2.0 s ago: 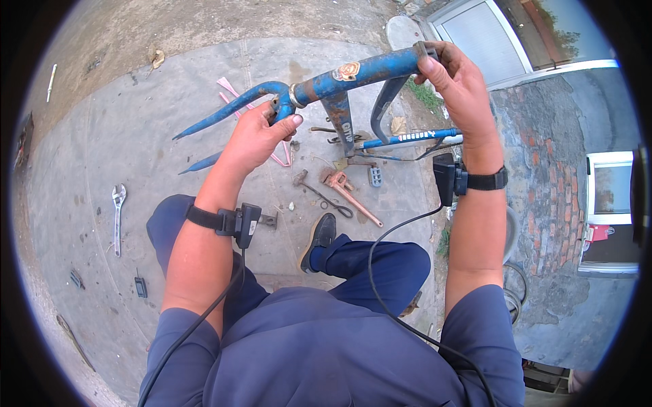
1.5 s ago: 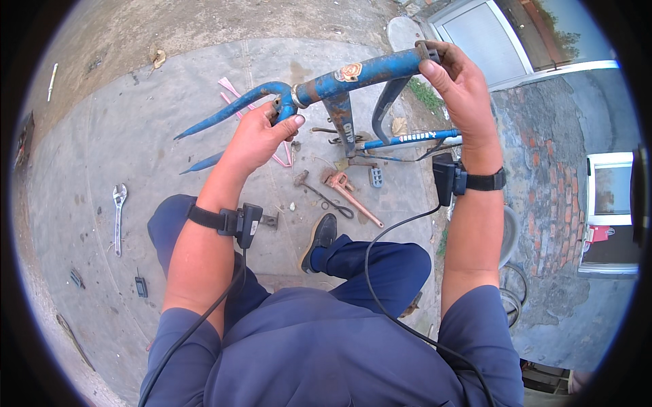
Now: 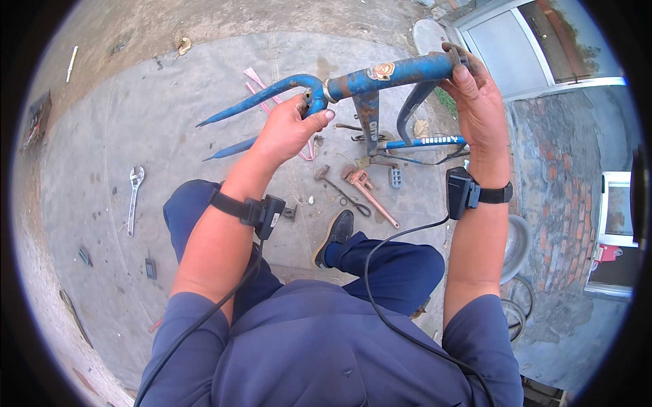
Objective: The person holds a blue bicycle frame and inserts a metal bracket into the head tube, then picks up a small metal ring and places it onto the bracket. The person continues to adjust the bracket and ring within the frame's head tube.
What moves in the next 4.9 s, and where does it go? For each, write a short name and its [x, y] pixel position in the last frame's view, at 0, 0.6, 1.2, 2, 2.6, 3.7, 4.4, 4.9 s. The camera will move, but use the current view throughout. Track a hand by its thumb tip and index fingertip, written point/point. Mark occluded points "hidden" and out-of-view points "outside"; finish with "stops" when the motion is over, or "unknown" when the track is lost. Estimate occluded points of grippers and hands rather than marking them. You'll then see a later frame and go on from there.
left hand: [332, 113]/[321, 113] [331, 115]/[323, 108] [331, 113]/[321, 111] [328, 112]/[319, 112] [330, 113]/[321, 112] [326, 115]/[315, 106] [278, 90]/[273, 74] [308, 131]/[280, 95]
right hand: [462, 65]/[445, 45] [450, 60]/[445, 52] [448, 65]/[446, 55] [458, 66]/[445, 49] [463, 73]/[443, 42] [386, 80]/[392, 96] [385, 78]/[389, 91] [388, 72]/[388, 85]

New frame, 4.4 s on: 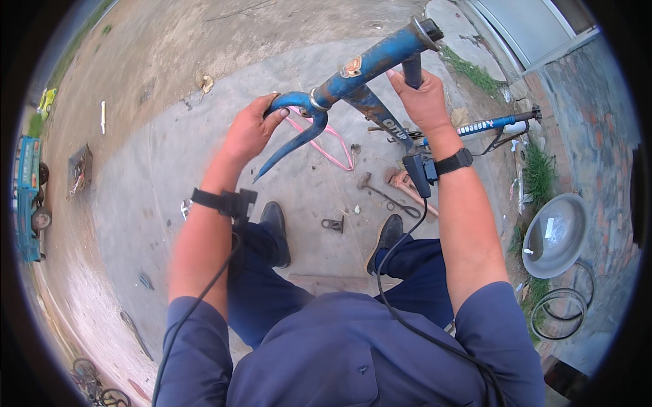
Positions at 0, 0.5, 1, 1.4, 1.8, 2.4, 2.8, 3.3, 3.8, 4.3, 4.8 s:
blue bicycle fork: [293, 110] [283, 102] [286, 104] [283, 123] [287, 122] [282, 120] [291, 114] [291, 113] [289, 122] [279, 117] [281, 119]
left hand: [287, 113]/[280, 97] [325, 145]/[286, 118] [324, 137]/[307, 136] [293, 139]/[290, 133] [307, 132]/[292, 139] [292, 140]/[282, 139] [317, 131]/[301, 136] [280, 114]/[264, 99] [289, 145]/[278, 132] [310, 128]/[301, 118] [258, 129]/[266, 123]
right hand: [386, 73]/[395, 86] [387, 67]/[392, 80] [385, 75]/[389, 80] [383, 79]/[387, 82] [376, 76]/[382, 81] [380, 80]/[384, 81] [382, 77]/[386, 80] [382, 75]/[389, 85] [380, 76]/[385, 78] [381, 74]/[386, 84] [381, 72]/[385, 75]

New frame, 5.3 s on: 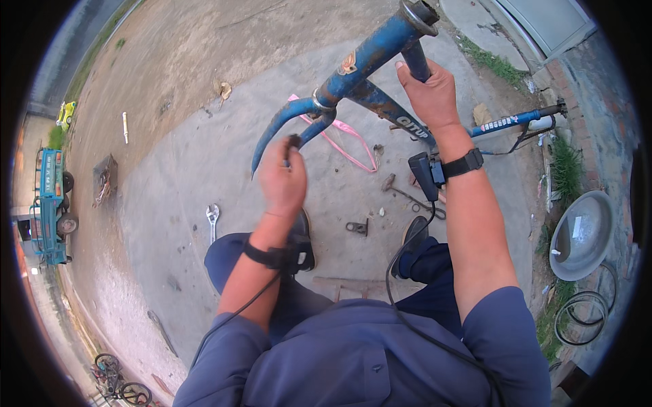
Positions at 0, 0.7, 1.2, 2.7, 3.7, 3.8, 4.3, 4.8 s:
blue bicycle frame: [377, 101] [376, 102] [377, 100] [383, 110] [382, 128] [381, 128] [379, 119] [401, 136]
blue bicycle fork: [296, 115] [301, 111] [305, 116] [303, 119] [304, 125] [304, 125] [299, 119] [265, 156]
left hand: [296, 152]/[291, 137] [321, 147]/[310, 140] [288, 109]/[275, 102] [339, 133]/[326, 132] [340, 147]/[326, 148] [340, 147]/[326, 148] [332, 115]/[298, 88] [350, 88]/[338, 76]
right hand: [396, 68]/[400, 74] [396, 67]/[402, 76] [397, 68]/[404, 78] [397, 86]/[411, 76] [415, 105]/[423, 81] [414, 107]/[422, 82] [415, 82]/[413, 67] [432, 66]/[429, 48]

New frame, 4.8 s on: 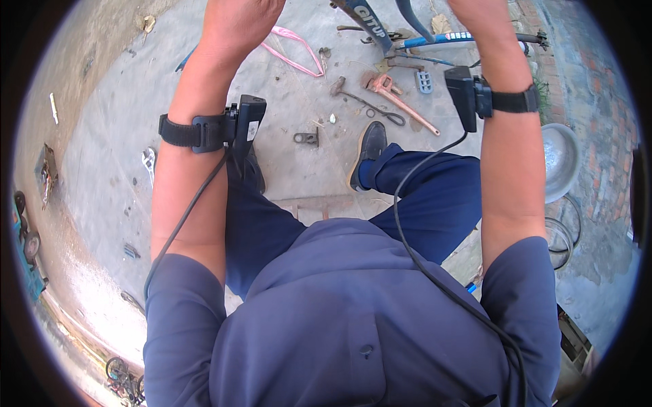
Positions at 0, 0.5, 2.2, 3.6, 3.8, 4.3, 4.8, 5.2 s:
blue bicycle frame: [367, 18] [378, 22] hidden outside outside outside stops
blue bicycle fork: [186, 61] hidden hidden [199, 27] [196, 30] [198, 27] [192, 33] [199, 26]
slotted metal bracket: [307, 137] [307, 137] [305, 141] [396, 79] [425, 67] [476, 35] [466, 34] [471, 34]
right hand: outside [486, 66]/[479, 58] [324, 154]/[319, 154] [386, 104]/[390, 74] [407, 85]/[415, 53] [459, 53]/[474, 22] [464, 50]/[473, 19] [468, 46]/[478, 16]

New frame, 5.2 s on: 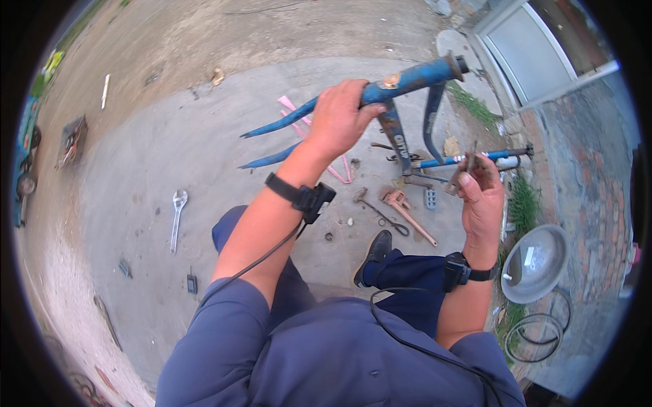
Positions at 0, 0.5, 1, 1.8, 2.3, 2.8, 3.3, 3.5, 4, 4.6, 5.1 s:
slotted metal bracket: [464, 171] [466, 153] [473, 144] [484, 104] [479, 56] [468, 62] [462, 62] [456, 56] [437, 45] stops
right hand: [463, 176]/[474, 152] [465, 161]/[471, 134] [480, 158]/[472, 127] [479, 121]/[496, 83] [472, 64]/[491, 46] [474, 69]/[467, 53] [470, 77]/[461, 55] [463, 73]/[456, 50] [446, 64]/[443, 40] [460, 67]/[444, 42] [459, 72]/[442, 45]

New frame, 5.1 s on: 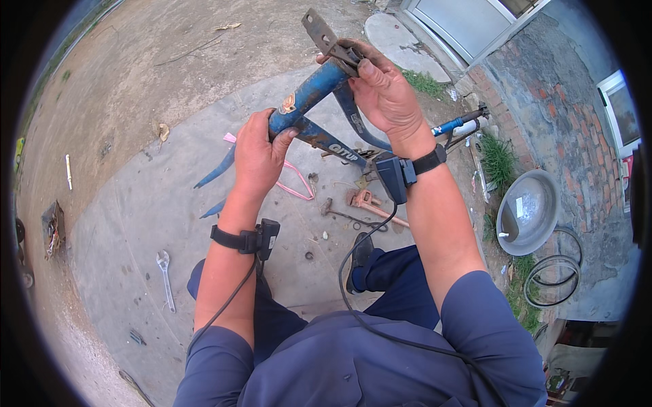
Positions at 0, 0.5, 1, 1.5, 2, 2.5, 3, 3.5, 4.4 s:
blue bicycle frame: [319, 137] [319, 138] [319, 138] [328, 145] [349, 156] [273, 117] [259, 115] [260, 114] [283, 125]
blue bicycle fork: [226, 163] [227, 162] [225, 165] [240, 165] [256, 164] [251, 152] [235, 151] [231, 151] [238, 151]
left hand: [298, 131]/[277, 114] [297, 131]/[277, 114] [294, 130]/[275, 111] [275, 114]/[263, 105] [260, 109]/[249, 103] [262, 105]/[231, 105] [228, 103]/[219, 110] [220, 113]/[215, 110] [234, 104]/[221, 108]
right hand: [360, 63]/[337, 40] [358, 67]/[334, 43] [381, 60]/[354, 38] [391, 172]/[377, 169] [330, 236]/[328, 232] [324, 247]/[320, 243] [317, 269]/[309, 268] [319, 275]/[308, 271] [354, 233]/[356, 232]

